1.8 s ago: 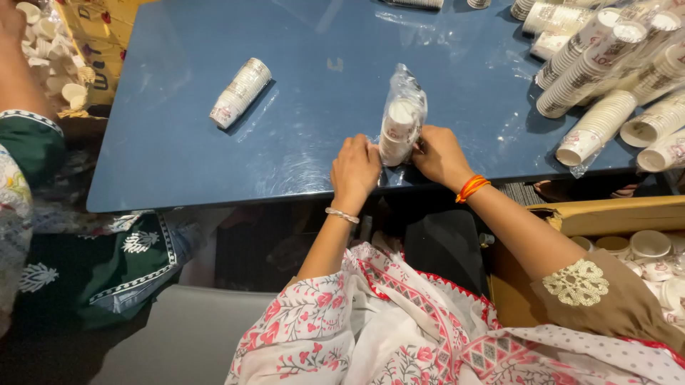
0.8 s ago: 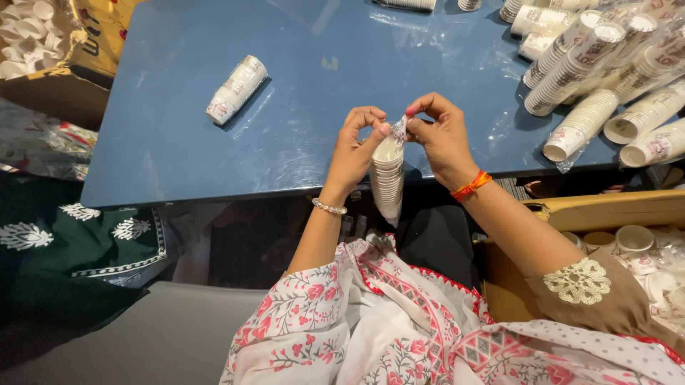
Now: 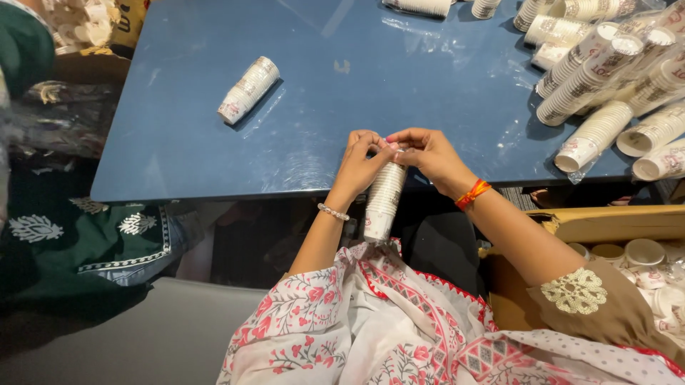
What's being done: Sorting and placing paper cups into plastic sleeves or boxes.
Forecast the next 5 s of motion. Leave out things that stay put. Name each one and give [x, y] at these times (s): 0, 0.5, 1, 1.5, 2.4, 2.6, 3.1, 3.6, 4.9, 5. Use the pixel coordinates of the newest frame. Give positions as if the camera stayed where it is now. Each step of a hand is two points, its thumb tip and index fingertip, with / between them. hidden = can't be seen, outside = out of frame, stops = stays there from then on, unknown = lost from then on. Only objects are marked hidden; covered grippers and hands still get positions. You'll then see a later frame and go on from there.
sleeved stack of paper cups: [384, 197] [418, 130] [404, 111] [382, 89] stops
stack of white paper cups: hidden hidden hidden hidden hidden hidden hidden [428, 148] [460, 156] [462, 155]
few nested paper cups: hidden hidden hidden hidden hidden [662, 243] [613, 201] [463, 132] hidden hidden
left hand: [395, 147]/[386, 149] [390, 141]/[394, 131] [374, 138]/[370, 126] [383, 129]/[354, 106] [661, 240]/[665, 210] [673, 253]/[680, 212] [597, 212]/[597, 177] [437, 153]/[424, 132] [469, 175]/[455, 144] [468, 174]/[456, 144]
right hand: [397, 159]/[388, 145] [412, 134]/[404, 132] [400, 150]/[400, 124] [415, 199]/[403, 178] [614, 264]/[615, 259] [667, 256]/[672, 251] [624, 238]/[638, 223] [474, 129]/[461, 113] [561, 258]/[580, 258] [568, 265]/[585, 262]

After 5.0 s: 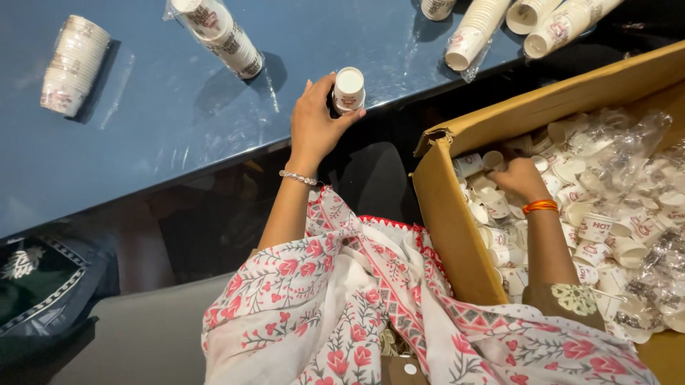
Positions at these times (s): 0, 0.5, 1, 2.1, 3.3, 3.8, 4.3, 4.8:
stack of white paper cups: [349, 91] [349, 93] [350, 82] [350, 92] [349, 91] [306, 82] [313, 84] [306, 73]
few nested paper cups: hidden hidden hidden hidden [502, 221] [375, 20] [344, 13] [336, 4]
white printed paper cup: hidden hidden hidden hidden hidden [318, 34] [248, 8] [248, 8]
white printed paper cup: hidden hidden hidden hidden hidden [395, 63] [329, 51] [329, 51]
left hand: [361, 111]/[339, 80] [362, 111]/[342, 80] [364, 108]/[340, 61] [362, 115]/[344, 79] [358, 115]/[340, 77] [318, 112]/[304, 67] [322, 112]/[307, 69] [317, 103]/[298, 64]
right hand: [486, 176]/[501, 169] [452, 96]/[467, 49] [351, 102]/[352, 57] [473, 187]/[484, 191] [494, 224]/[476, 205] [363, 46]/[356, 19] [346, 40]/outside [326, 28]/outside

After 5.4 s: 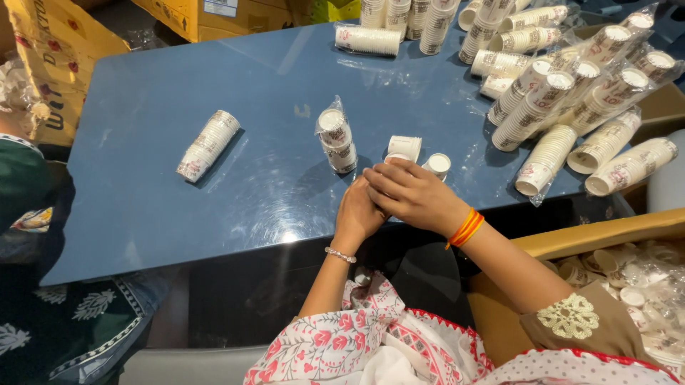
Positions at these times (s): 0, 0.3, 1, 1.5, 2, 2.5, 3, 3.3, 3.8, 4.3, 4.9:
white printed paper cup: [404, 149] [404, 149] [404, 149] [426, 107] hidden hidden hidden hidden hidden hidden hidden
white printed paper cup: [437, 167] [435, 167] [394, 171] hidden hidden hidden hidden hidden hidden hidden hidden
handful of paper cups: hidden hidden hidden hidden hidden hidden hidden hidden [527, 311] [666, 272] [414, 134]
left hand: [394, 202]/[384, 181] [399, 199]/[379, 171] [409, 192]/[379, 142] [411, 191]/[395, 161] [408, 190]/[395, 158] [392, 179]/[364, 143] [394, 180]/[372, 152] [394, 181]/[374, 156] [397, 184]/[379, 157] [398, 189]/[380, 162] [394, 187]/[371, 164]
right hand: [391, 197]/[378, 184] [439, 163]/[441, 129] [396, 181]/[384, 149] [411, 130]/[404, 116] [396, 174]/[416, 145] [610, 269]/[613, 256] [510, 318]/[523, 296] [505, 317]/[517, 298] [519, 318]/[529, 298] [677, 266]/[681, 228] [406, 145]/[409, 116]

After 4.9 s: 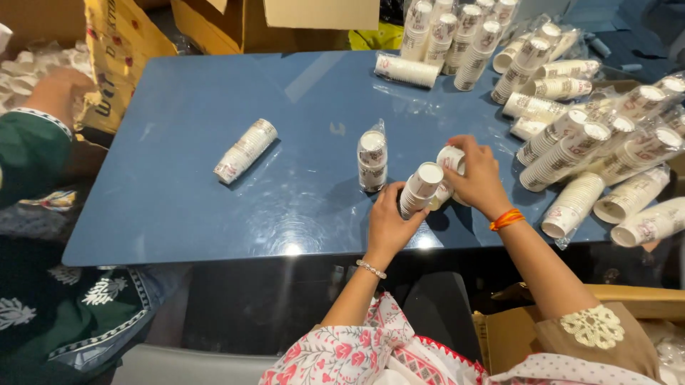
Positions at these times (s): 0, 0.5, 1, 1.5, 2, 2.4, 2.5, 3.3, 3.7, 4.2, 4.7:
stack of white paper cups: [420, 189] [422, 195] [427, 192] [427, 194] [428, 191] [430, 188] [431, 187] [434, 192] [428, 192] [401, 197] [416, 189]
handful of paper cups: [451, 163] [431, 180] hidden hidden hidden hidden hidden hidden hidden hidden hidden
white paper cup with red print: hidden [433, 142] [433, 142] [433, 142] [433, 142] [433, 142] [433, 142] [433, 142] [433, 142] [433, 142] [372, 111]
white paper cup with red print: hidden hidden [416, 174] [409, 177] [480, 159] [437, 177] hidden hidden hidden hidden hidden
white paper cup with red print: hidden hidden hidden hidden [499, 188] [472, 191] [507, 175] hidden hidden hidden hidden
left hand: [426, 211]/[406, 186] [426, 215]/[410, 186] [431, 217]/[411, 188] [432, 218]/[411, 189] [428, 218]/[414, 188] [427, 218]/[414, 186] [426, 218]/[414, 185] [434, 222]/[420, 192] [432, 222]/[415, 192] [412, 214]/[394, 187] [416, 213]/[401, 186]
right hand: [440, 172]/[448, 144] [417, 191]/[419, 171] [445, 187]/[435, 158] [422, 195]/[412, 163] [479, 167]/[488, 153] [444, 180]/[448, 154] [499, 158]/[494, 144] [443, 136]/[426, 161] [453, 141]/[440, 150] [348, 133]/[333, 106] [389, 141]/[382, 123]

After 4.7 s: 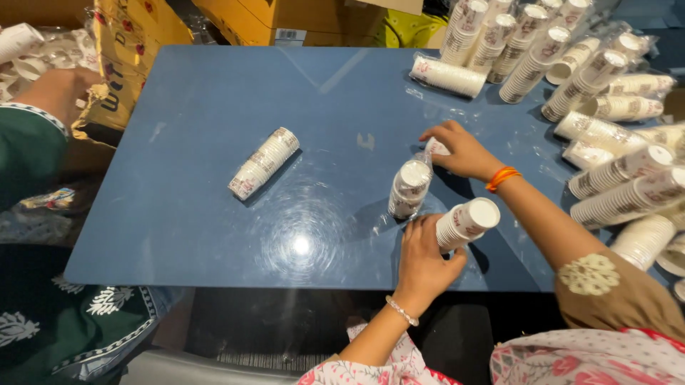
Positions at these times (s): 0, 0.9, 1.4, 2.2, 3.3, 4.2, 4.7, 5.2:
stack of white paper cups: [464, 225] [456, 210] [459, 222] [459, 222] [459, 222] [459, 222] [459, 222] [449, 219]
clear plastic sleeve: hidden hidden outside [505, 294] [489, 373] [575, 225] [503, 194] [455, 201]
left hand: [459, 248]/[444, 217] [470, 241]/[438, 209] [535, 302]/[522, 271] [427, 280]/[430, 277] [468, 259]/[465, 250] [455, 207]/[448, 182] [428, 215]/[423, 205] [419, 233]/[416, 218]
right hand: [429, 160]/[422, 139] outside outside [585, 285]/[594, 279] [468, 273]/[453, 260] [517, 209]/[511, 203] [468, 218]/[467, 193] [451, 225]/[446, 214]

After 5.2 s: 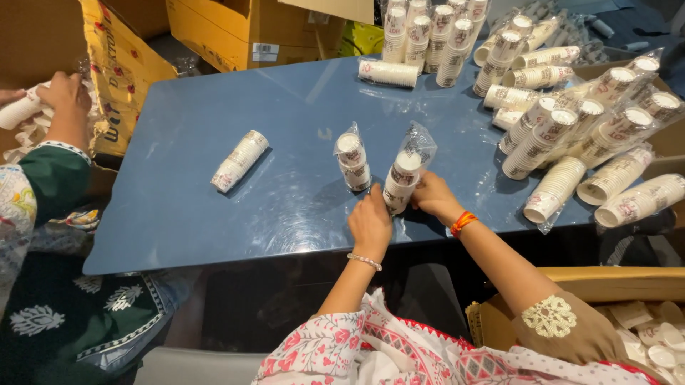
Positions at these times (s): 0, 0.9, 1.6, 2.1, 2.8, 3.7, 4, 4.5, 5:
stack of white paper cups: [401, 182] [401, 204] [387, 237] [405, 243] [397, 246] [408, 238] [403, 233] [399, 210] [398, 171]
clear plastic sleeve: [408, 168] [410, 212] [389, 248] [410, 248] [398, 249] [412, 242] [409, 237] [401, 215] [403, 168]
left hand: [380, 199]/[376, 186] [371, 181]/[382, 186] [370, 183]/[378, 191] [381, 188]/[385, 197] [387, 191]/[392, 197] [380, 185]/[379, 191] [368, 182]/[365, 178] [410, 211]/[396, 176] [403, 196]/[383, 179]
right hand: [409, 190]/[404, 182] [406, 184]/[401, 173] [398, 197]/[395, 194] [398, 192]/[395, 188] [396, 196]/[392, 192] [387, 200]/[382, 188] [377, 225]/[367, 200] [409, 180]/[413, 170] [403, 200]/[402, 173]

